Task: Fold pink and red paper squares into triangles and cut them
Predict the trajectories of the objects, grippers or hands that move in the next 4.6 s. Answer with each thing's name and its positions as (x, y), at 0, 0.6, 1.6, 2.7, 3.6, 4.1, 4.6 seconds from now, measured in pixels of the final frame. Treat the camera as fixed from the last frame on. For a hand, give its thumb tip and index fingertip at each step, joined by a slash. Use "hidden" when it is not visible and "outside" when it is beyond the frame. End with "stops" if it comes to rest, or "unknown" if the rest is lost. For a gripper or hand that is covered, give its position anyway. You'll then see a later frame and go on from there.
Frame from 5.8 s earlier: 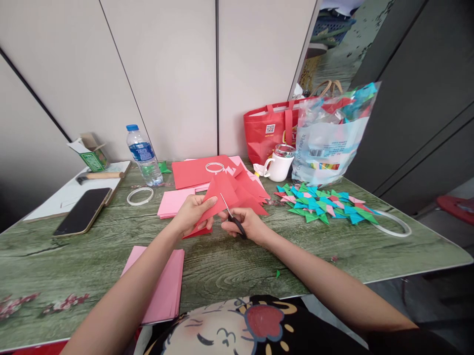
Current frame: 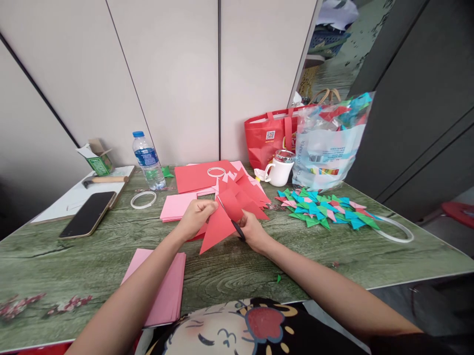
black-handled scissors: (233, 221) (233, 222) (235, 226) (258, 195) (248, 205) (244, 207) (256, 199)
folded red paper sheet: (219, 221) (219, 221) (219, 222) (212, 233) stops
folded red paper sheet: hidden hidden hidden (229, 194) (227, 204) (227, 204) (223, 196)
left hand: (217, 204)/(207, 217) (218, 204)/(210, 218) (219, 205)/(215, 217) (218, 214)/(221, 209) (219, 212)/(217, 202) (226, 212)/(221, 202) (221, 201)/(219, 214)
right hand: (223, 234)/(224, 217) (223, 234)/(226, 221) (224, 231)/(226, 220) (251, 196)/(257, 193) (245, 212)/(246, 206) (243, 214)/(239, 206) (251, 204)/(246, 199)

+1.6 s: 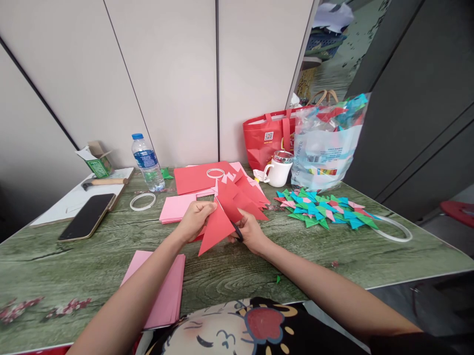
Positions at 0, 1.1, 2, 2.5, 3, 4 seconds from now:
black-handled scissors: (234, 227) (257, 196) (247, 206) (243, 208) (255, 200) (234, 220)
folded red paper sheet: (218, 223) (211, 234) stops
folded red paper sheet: hidden (228, 195) (226, 206) (226, 205) (222, 197) (210, 178)
left hand: (218, 206)/(214, 218) (217, 215)/(221, 210) (219, 213)/(216, 204) (226, 213)/(220, 203) (220, 202)/(218, 215) (211, 194)/(214, 202)
right hand: (223, 232)/(225, 221) (250, 197)/(256, 194) (244, 213)/(245, 207) (242, 215)/(238, 207) (250, 205)/(245, 200) (222, 229)/(225, 216)

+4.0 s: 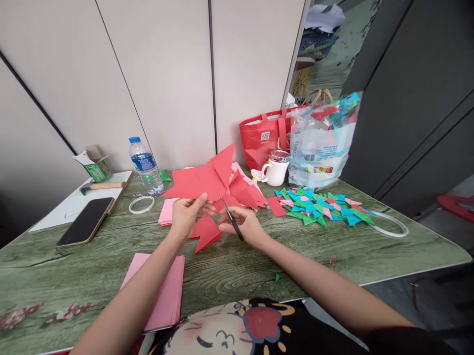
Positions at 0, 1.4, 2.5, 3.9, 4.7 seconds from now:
folded red paper sheet: (207, 179) (212, 190) stops
left hand: (209, 196)/(212, 203) (221, 203)/(221, 215) (221, 203)/(221, 216) stops
right hand: (221, 230)/(223, 217) (219, 242)/(223, 228) (219, 242)/(224, 230) (218, 241)/(224, 230) (219, 238)/(224, 229)

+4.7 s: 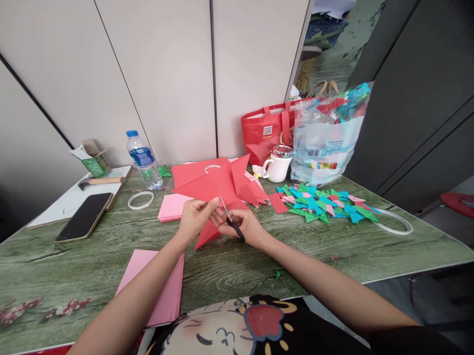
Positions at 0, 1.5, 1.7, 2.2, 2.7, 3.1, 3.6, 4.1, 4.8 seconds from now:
left hand: (222, 200)/(224, 215) (223, 203)/(222, 215) (223, 203)/(221, 216) (223, 203)/(222, 216) (217, 197)/(216, 207) (217, 198)/(217, 212) (218, 198)/(219, 211) stops
right hand: (219, 235)/(224, 226) (220, 236)/(226, 227) (220, 235)/(225, 227) (220, 233)/(224, 226) (220, 235)/(222, 221) (223, 236)/(221, 217) (221, 231)/(220, 219) (221, 231)/(226, 222) (221, 229)/(225, 216)

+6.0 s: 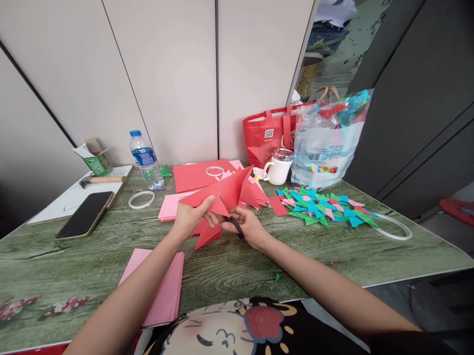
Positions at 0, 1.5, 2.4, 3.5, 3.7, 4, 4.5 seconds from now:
folded red paper sheet: (215, 194) (214, 199) (214, 200) (213, 204) (213, 204) (213, 204) (209, 205)
left hand: (215, 197)/(214, 209) (220, 200)/(217, 212) (220, 202)/(217, 211) (223, 205)/(221, 215) (223, 205)/(221, 215) (222, 206)/(220, 214) (218, 207)/(217, 213)
right hand: (223, 229)/(222, 215) (221, 227)/(223, 218) (221, 225)/(225, 223) stops

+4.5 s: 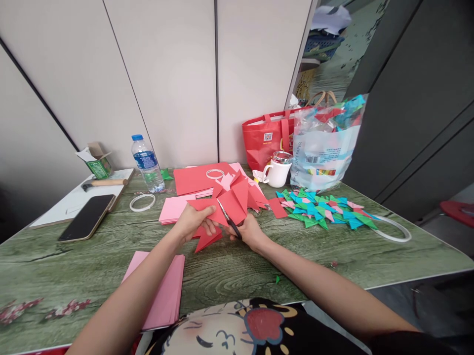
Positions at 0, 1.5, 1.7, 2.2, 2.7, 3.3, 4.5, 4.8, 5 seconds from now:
black-handled scissors: (230, 222) (243, 212) (246, 210) (246, 209) (235, 217) stops
folded red paper sheet: (210, 207) (173, 208) stops
folded red paper sheet: hidden (226, 205) (224, 204) (224, 207) (210, 191) (216, 197) stops
left hand: (219, 209)/(217, 215) (222, 212)/(223, 212) (220, 209)/(218, 198) (223, 212)/(228, 203) (212, 200)/(207, 181) (218, 207)/(218, 191) stops
right hand: (220, 229)/(226, 223) (232, 215)/(236, 208) (235, 215)/(236, 205) (233, 214)/(237, 203) (225, 225)/(224, 214) (225, 229)/(220, 220) (225, 231)/(221, 224) stops

